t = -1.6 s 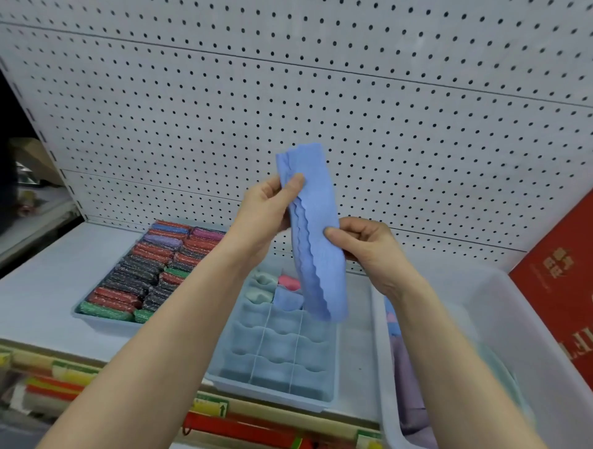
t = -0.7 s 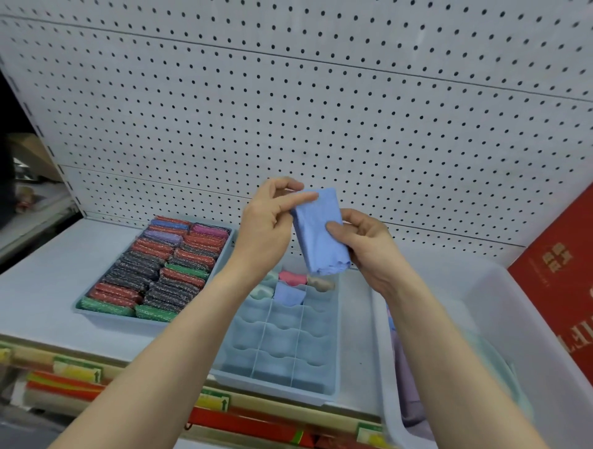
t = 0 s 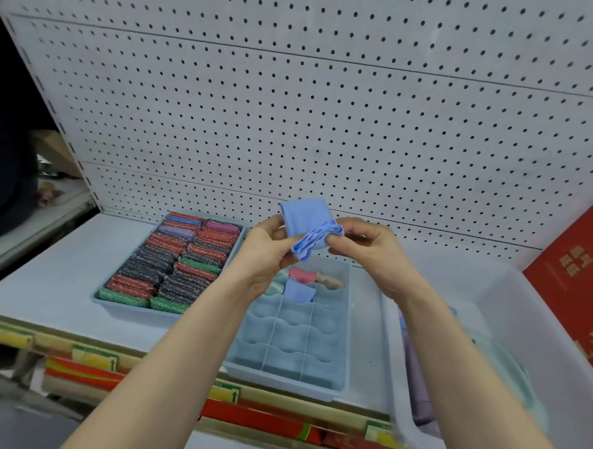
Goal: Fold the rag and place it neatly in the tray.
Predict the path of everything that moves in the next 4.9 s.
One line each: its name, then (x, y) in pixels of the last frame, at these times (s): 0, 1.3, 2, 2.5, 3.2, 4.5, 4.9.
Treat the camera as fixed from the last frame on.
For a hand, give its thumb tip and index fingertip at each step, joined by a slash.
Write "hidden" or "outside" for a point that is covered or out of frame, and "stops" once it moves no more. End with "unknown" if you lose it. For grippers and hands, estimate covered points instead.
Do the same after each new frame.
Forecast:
blue rag: (309, 225) (305, 292) (324, 293) (329, 298) (313, 299) (327, 298) (327, 298)
blue rag: (408, 305) (408, 305) (408, 305) (408, 305) (408, 305) (441, 238) (351, 229)
left hand: (309, 237)/(308, 222) (293, 291)/(300, 275) (288, 294)/(296, 278) (298, 289)/(309, 283) (282, 294)/(289, 295) (429, 220)/(421, 220) (360, 196)/(359, 190)
right hand: (329, 239)/(325, 237) (319, 283)/(312, 271) (339, 316)/(331, 300) (342, 291)/(332, 284) (322, 311)/(314, 301) (441, 194)/(441, 191) (405, 182)/(406, 183)

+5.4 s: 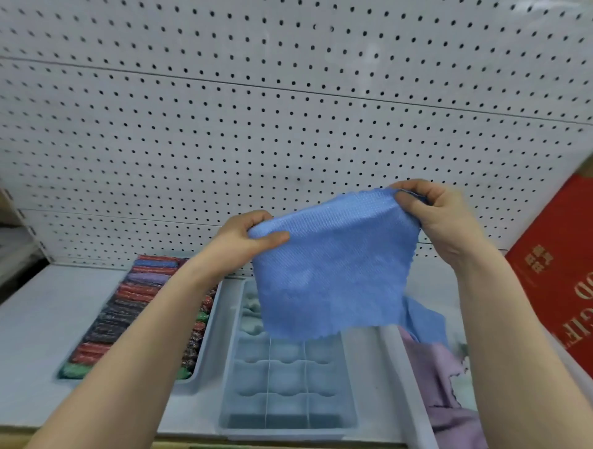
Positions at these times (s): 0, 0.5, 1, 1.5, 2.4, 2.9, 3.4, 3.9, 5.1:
blue rag: (334, 264) (337, 264) (309, 298) (312, 294) (300, 255) (307, 265) (299, 278) (311, 276) (289, 257)
left hand: (289, 235)/(272, 242) (270, 239)/(277, 232) (292, 240)/(303, 221) (313, 242)/(305, 202) (292, 202)/(295, 199) (297, 209)/(292, 173) (294, 276)/(294, 271) (279, 255)/(297, 249) (282, 268)/(289, 249)
right hand: (395, 196)/(386, 192) (386, 204)/(377, 203) (323, 259)/(324, 254) (323, 238)/(331, 235) (326, 208)/(329, 198) (338, 212)/(338, 196) (309, 260)/(306, 258) (328, 252)/(313, 248) (300, 261)/(302, 268)

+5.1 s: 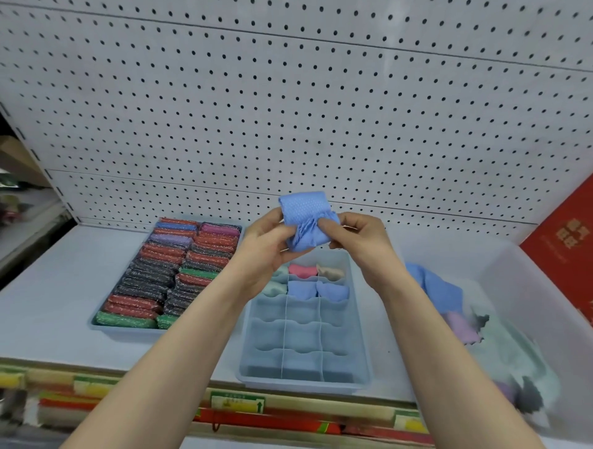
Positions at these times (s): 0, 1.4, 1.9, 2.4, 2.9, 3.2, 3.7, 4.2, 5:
blue rag: (308, 220) (278, 298) (265, 303) (259, 301) (273, 311) stops
blue rag: (435, 290) (435, 290) (435, 290) (435, 290) (435, 290) (435, 290) (435, 290) (435, 290) (447, 240)
left hand: (301, 230)/(309, 211) (254, 302)/(252, 283) (248, 302)/(250, 288) (247, 302)/(250, 289) (247, 305)/(248, 291) (279, 293)/(292, 281) (295, 292)/(305, 289) (348, 275)/(354, 268) (456, 233)/(454, 206)
right hand: (320, 223)/(322, 231) (291, 306)/(288, 300) (277, 309)/(275, 303) (266, 309)/(271, 310) (281, 298)/(281, 295) (331, 290)/(326, 281) (331, 304)/(331, 295) (458, 296)/(461, 288) (461, 218)/(458, 208)

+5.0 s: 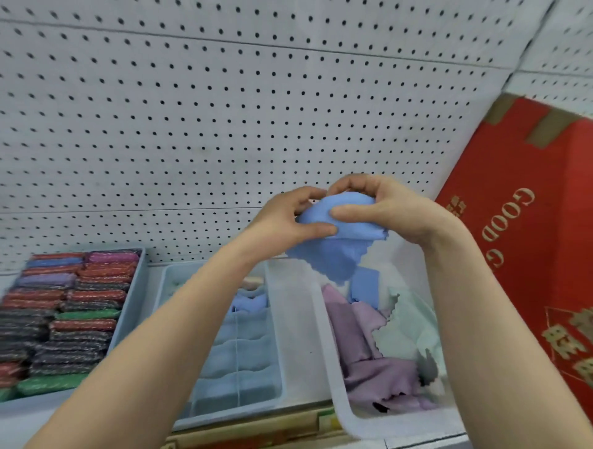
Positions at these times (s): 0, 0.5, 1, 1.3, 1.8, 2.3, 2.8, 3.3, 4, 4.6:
blue rag: (337, 235) (260, 269) (221, 275) (210, 257) (239, 274) (236, 259) (247, 249) (212, 302) (205, 269) (194, 233)
left hand: (335, 229)/(332, 202) (251, 227)/(254, 231) (169, 206)/(180, 221) (154, 206)/(158, 210) (194, 259)/(195, 252) (177, 253)/(174, 240) (169, 244)/(161, 248) (147, 222)/(159, 217) (189, 212)/(186, 194) (161, 211)/(161, 202)
right hand: (333, 214)/(330, 204) (276, 218)/(283, 223) (258, 232)/(253, 219) (265, 219)/(264, 215) (280, 186)/(278, 196) (292, 188)/(292, 194) (301, 179)/(295, 188) (222, 289)/(211, 296) (196, 218)/(205, 205) (232, 196)/(239, 196)

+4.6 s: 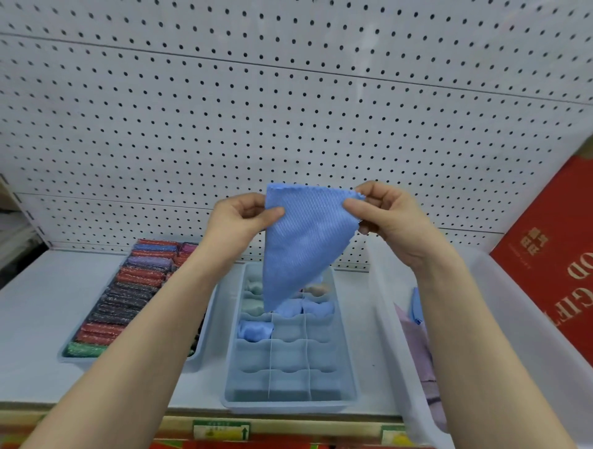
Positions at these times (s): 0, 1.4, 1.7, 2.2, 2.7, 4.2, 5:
blue rag: (304, 234) (323, 251) (324, 271) (312, 274) (293, 253) (276, 309) (281, 317)
left hand: (281, 212)/(283, 205) (313, 236)/(315, 238) (307, 250)/(311, 240) (282, 236)/(303, 229) (282, 239)/(269, 219) (270, 302)/(276, 292) (249, 325)/(263, 310)
right hand: (344, 206)/(352, 206) (324, 241)/(318, 244) (333, 248)/(323, 238) (323, 242)/(315, 231) (319, 265)/(305, 233) (297, 303)/(286, 291) (302, 325)/(294, 318)

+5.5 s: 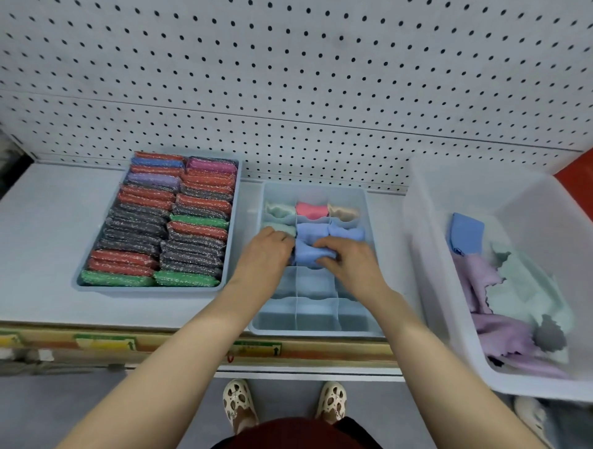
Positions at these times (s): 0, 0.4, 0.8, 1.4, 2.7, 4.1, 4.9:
blue rag: (466, 234) (466, 234) (466, 234) (466, 234) (422, 147) (373, 167) (362, 169)
left hand: (277, 281)/(284, 263) (273, 276)/(282, 261) (274, 280)/(282, 263) (328, 239)/(337, 227) (452, 76)/(430, 89) (378, 152)/(383, 135) (332, 124)/(367, 102)
right hand: (320, 256)/(314, 251) (310, 253)/(309, 254) (324, 251)/(320, 250) (475, 210)/(468, 211) (502, 90)/(518, 89) (437, 60)/(393, 100) (385, 164)/(372, 150)

